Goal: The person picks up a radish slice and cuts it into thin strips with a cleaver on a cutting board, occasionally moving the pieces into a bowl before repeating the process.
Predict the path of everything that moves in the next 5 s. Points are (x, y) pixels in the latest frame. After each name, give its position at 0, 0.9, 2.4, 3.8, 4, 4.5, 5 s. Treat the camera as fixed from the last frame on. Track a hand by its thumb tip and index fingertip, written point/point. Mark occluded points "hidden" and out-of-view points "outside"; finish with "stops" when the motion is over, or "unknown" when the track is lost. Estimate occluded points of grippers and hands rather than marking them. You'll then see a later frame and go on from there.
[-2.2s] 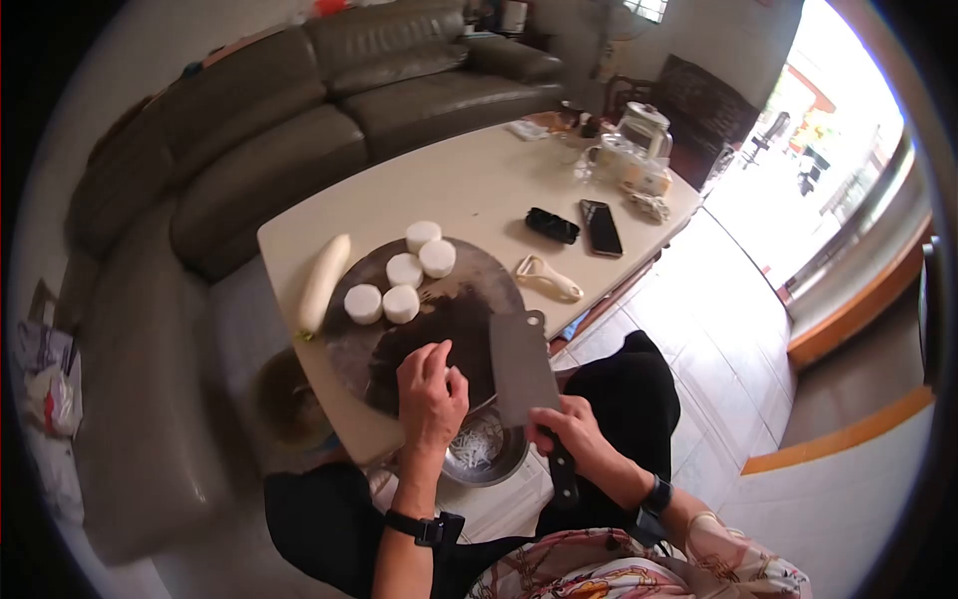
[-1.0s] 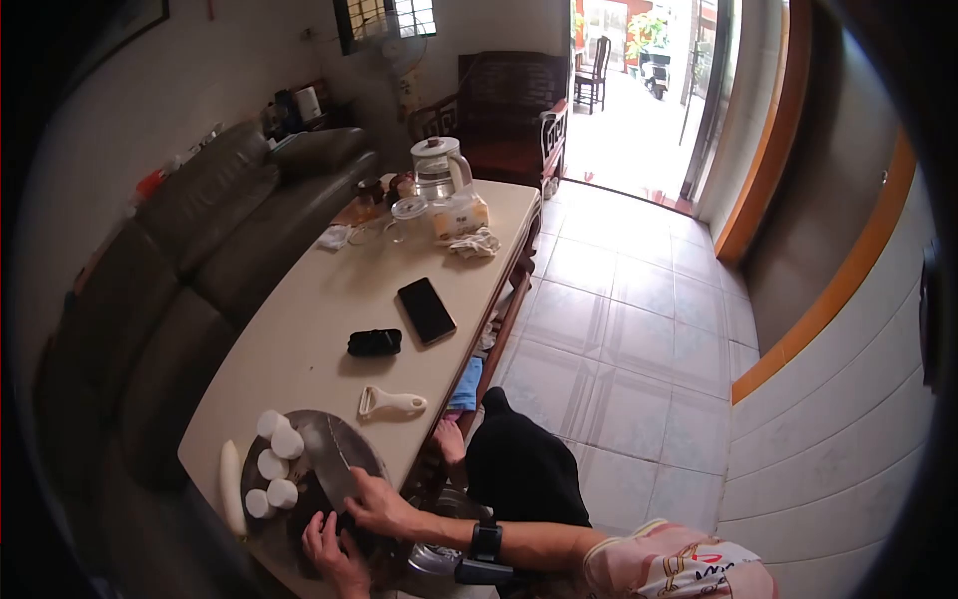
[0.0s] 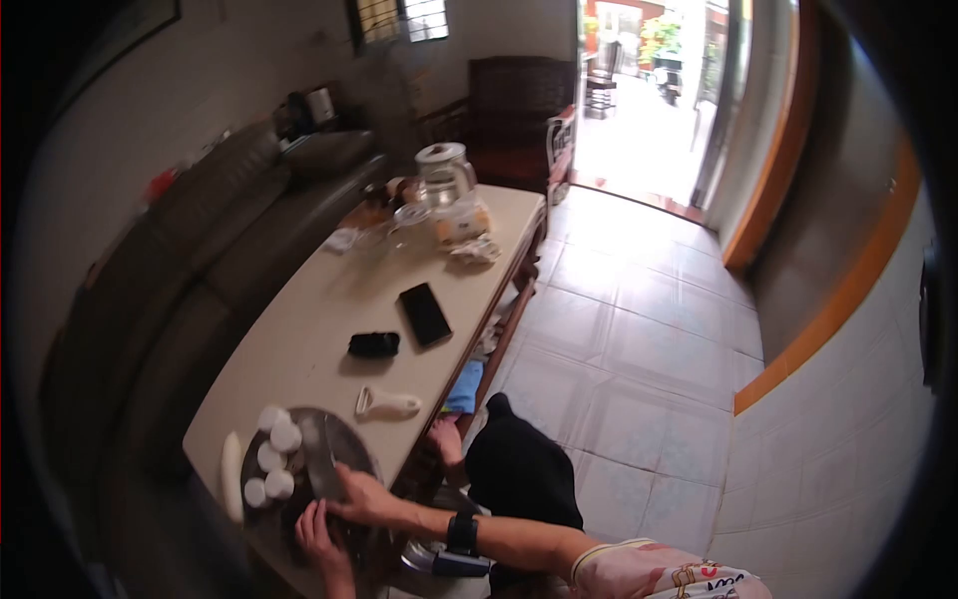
steel cleaver with black handle: (322, 464) (364, 497) (347, 521) (362, 512) (365, 511) (363, 510) (354, 533)
wedge-shaped white radish chunk: hidden (329, 535) (331, 530) (343, 542) (338, 543) (340, 539) (346, 524)
left hand: (333, 520)/(321, 503) (336, 543)/(319, 534) (342, 542)/(327, 533) (332, 530)/(308, 526) (335, 551)/(333, 536) (340, 551)/(334, 533) (354, 540)/(345, 530)
right hand: (326, 504)/(332, 465) (401, 516)/(389, 510) (413, 534)/(383, 517) (412, 531)/(402, 521) (419, 531)/(408, 520) (418, 532)/(406, 519) (430, 546)/(397, 521)

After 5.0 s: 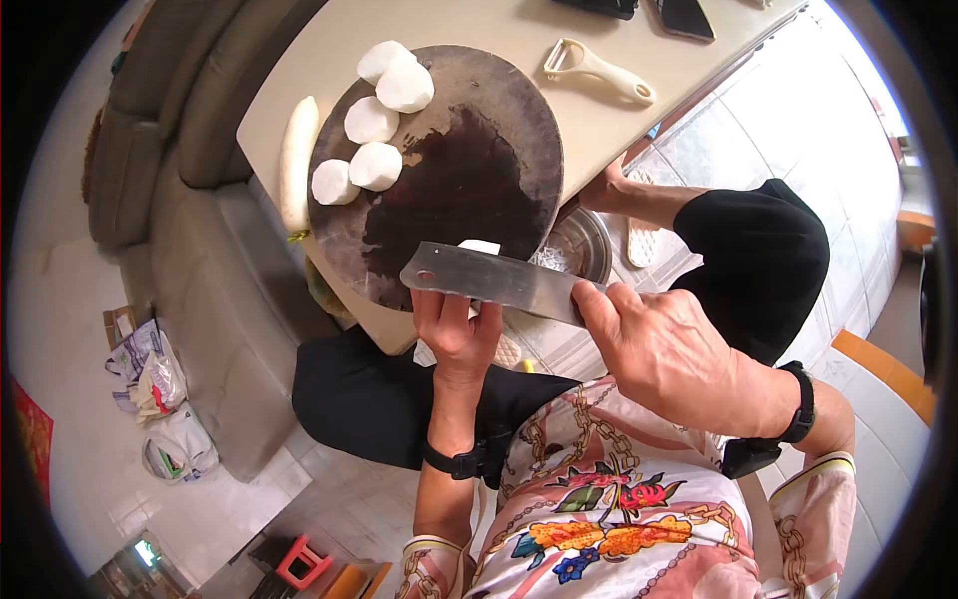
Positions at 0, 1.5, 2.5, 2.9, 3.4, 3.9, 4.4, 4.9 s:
steel cleaver with black handle: (503, 282) (485, 281) (467, 275) (463, 275) (424, 247) (496, 166) (553, 194) (568, 196)
wedge-shaped white radish chunk: (477, 250) (480, 254) (479, 253) (481, 252) (482, 252) (441, 262) hidden hidden
thin white radish slice: hidden hidden hidden hidden hidden (449, 222) (449, 208) (501, 213)
left hand: (482, 277)/(475, 262) (492, 286)/(482, 268) (492, 278)/(482, 266) (496, 282)/(480, 261) (488, 273)/(477, 265) (453, 256)/(429, 235) (444, 221)/(441, 204) (497, 230)/(496, 210)
right hand: (624, 345)/(592, 284) (610, 345)/(586, 282) (587, 333)/(574, 292) (588, 350)/(554, 272) (531, 291)/(515, 269) (573, 244)/(586, 254) (614, 274)/(632, 288) (626, 276)/(644, 290)

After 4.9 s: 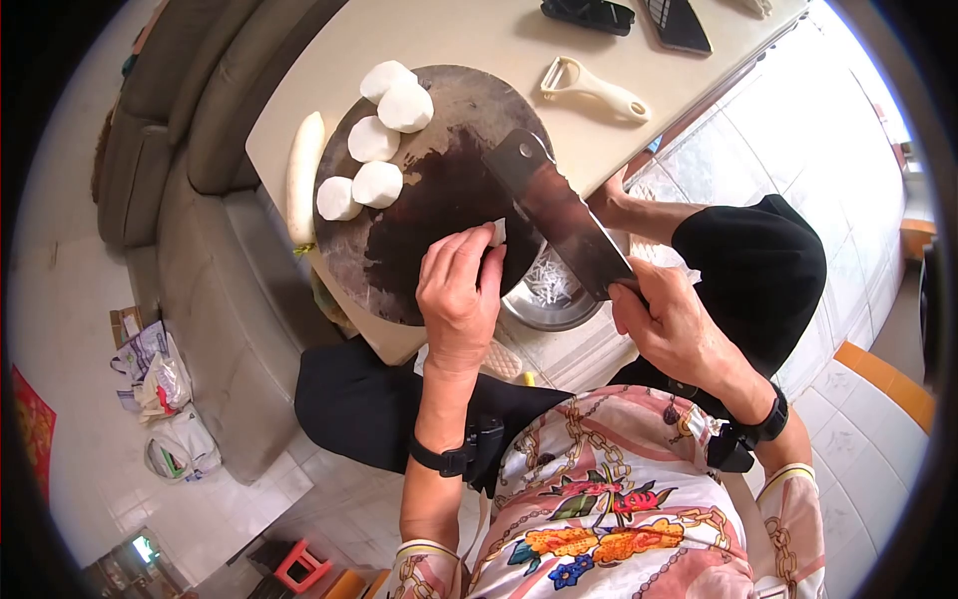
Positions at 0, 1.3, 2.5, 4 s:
steel cleaver with black handle: (560, 216) (560, 221) (509, 250) (472, 238)
right hand: (615, 293)/(632, 307) (616, 298)/(631, 307) (640, 303)/(618, 279) (591, 292)/(583, 280)

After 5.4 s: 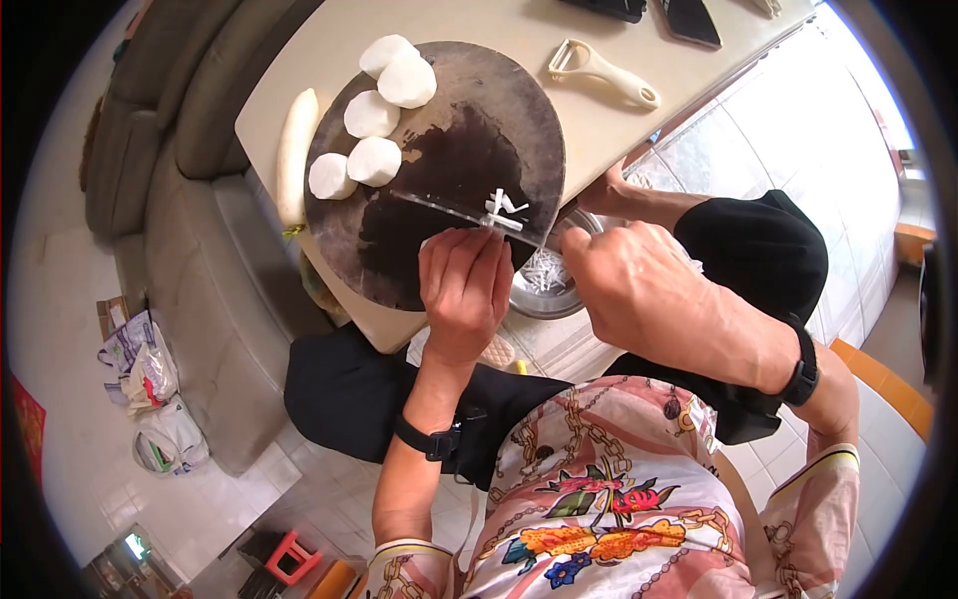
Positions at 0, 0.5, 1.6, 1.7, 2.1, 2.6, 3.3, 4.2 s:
steel cleaver with black handle: (474, 220) (457, 222) (481, 203) (482, 208) (487, 202) (506, 193) (555, 280) (543, 234)
bunch of thin radish strips: (503, 208) (503, 208) (503, 208) (503, 208) (503, 208) (512, 228) (534, 309) hidden
left hand: (502, 250)/(499, 240) (503, 252)/(497, 246) (501, 249)/(500, 239) (500, 250)/(498, 239) (502, 250)/(501, 239) (491, 255)/(486, 246) (501, 314)/(482, 294) (549, 291)/(544, 276)
right hand: (602, 283)/(596, 269) (567, 278)/(566, 268) (586, 275)/(589, 268) (584, 284)/(591, 280) (565, 283)/(578, 283) (609, 243)/(616, 245) (689, 294)/(684, 285) (627, 300)/(635, 318)

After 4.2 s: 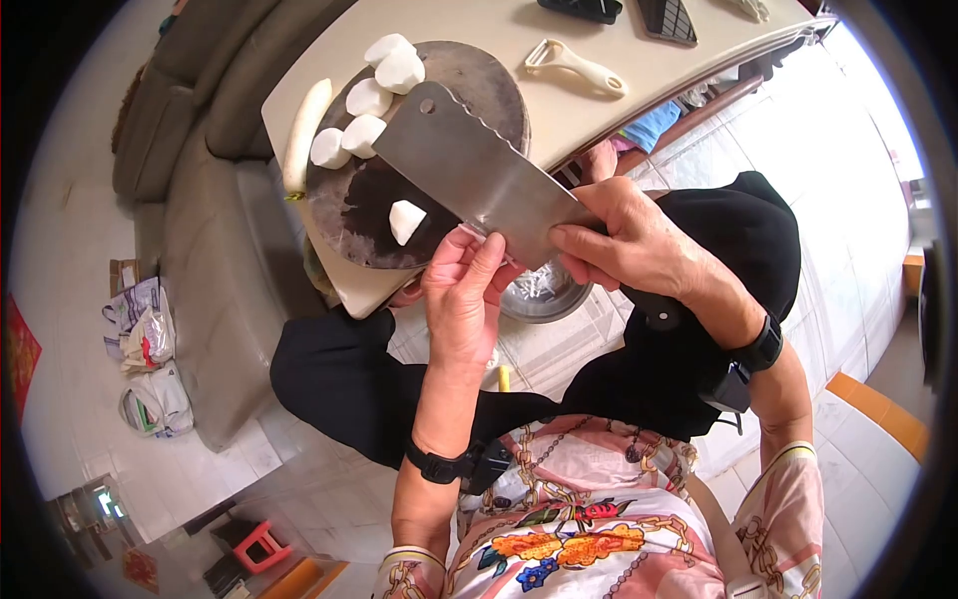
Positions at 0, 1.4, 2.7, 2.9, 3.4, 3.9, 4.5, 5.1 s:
steel cleaver with black handle: (476, 174) (512, 119) (399, 212) (413, 231) (413, 229) (380, 203) (408, 226) (408, 226)
wedge-shaped white radish chunk: (406, 220) (406, 220) (438, 212) stops
left hand: (493, 241)/(489, 228) (511, 273)/(511, 261) (446, 251)/(431, 226) (447, 254)/(432, 221) (457, 243)/(435, 230) (449, 233)/(431, 222) (452, 238)/(432, 219) (460, 243)/(434, 223)
right hand: (560, 241)/(575, 264) (560, 184)/(571, 217) (525, 272)/(498, 224) (532, 288)/(509, 231) (525, 288)/(491, 217) (477, 253)/(451, 203) (518, 267)/(489, 213) (515, 276)/(487, 214)

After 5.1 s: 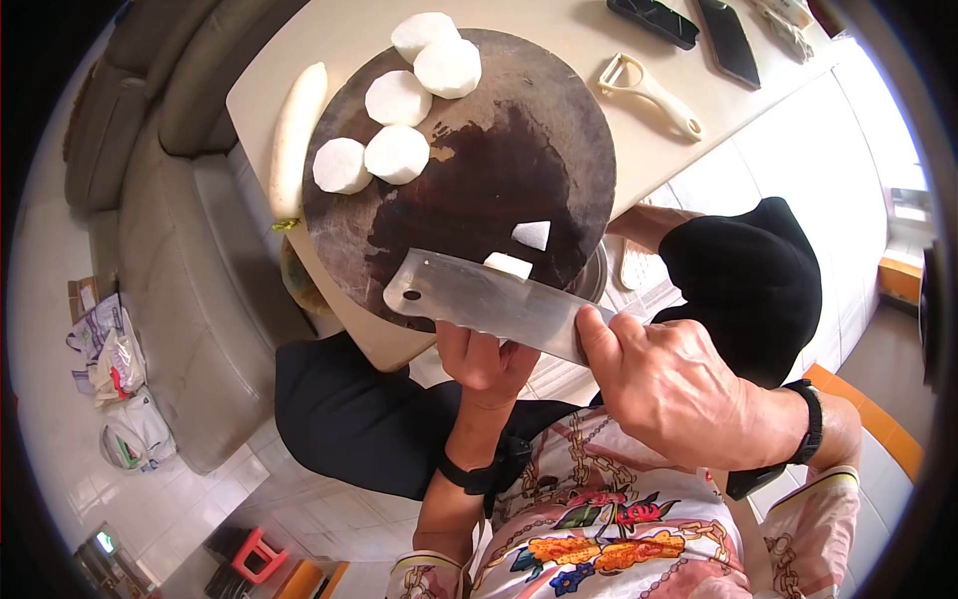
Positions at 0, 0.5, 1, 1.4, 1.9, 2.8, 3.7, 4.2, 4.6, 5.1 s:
steel cleaver with black handle: (491, 304) (441, 270) (461, 264) (496, 307) (466, 297) (468, 265) (462, 298) (466, 221) (490, 318) (477, 306)
wedge-shaped white radish chunk: (507, 267) (510, 268) (504, 271) (503, 272) (505, 268) hidden (507, 276) (507, 296) (506, 283) (506, 279)
left hand: (531, 306)/(506, 287) (533, 291)/(508, 285) (523, 288)/(510, 286) (525, 300)/(501, 280) (523, 295)/(502, 281) (516, 291)/(507, 285) (520, 295)/(502, 284) (509, 292)/(510, 289) (511, 298)/(500, 289) (515, 302)/(502, 290)
right hand: (626, 376)/(601, 307) (571, 344)/(543, 287) (601, 339)/(589, 313) (630, 372)/(611, 314) (603, 356)/(573, 293) (610, 330)/(598, 306) (598, 355)/(569, 298) (583, 287)/(572, 273) (624, 374)/(618, 350) (612, 360)/(582, 309)

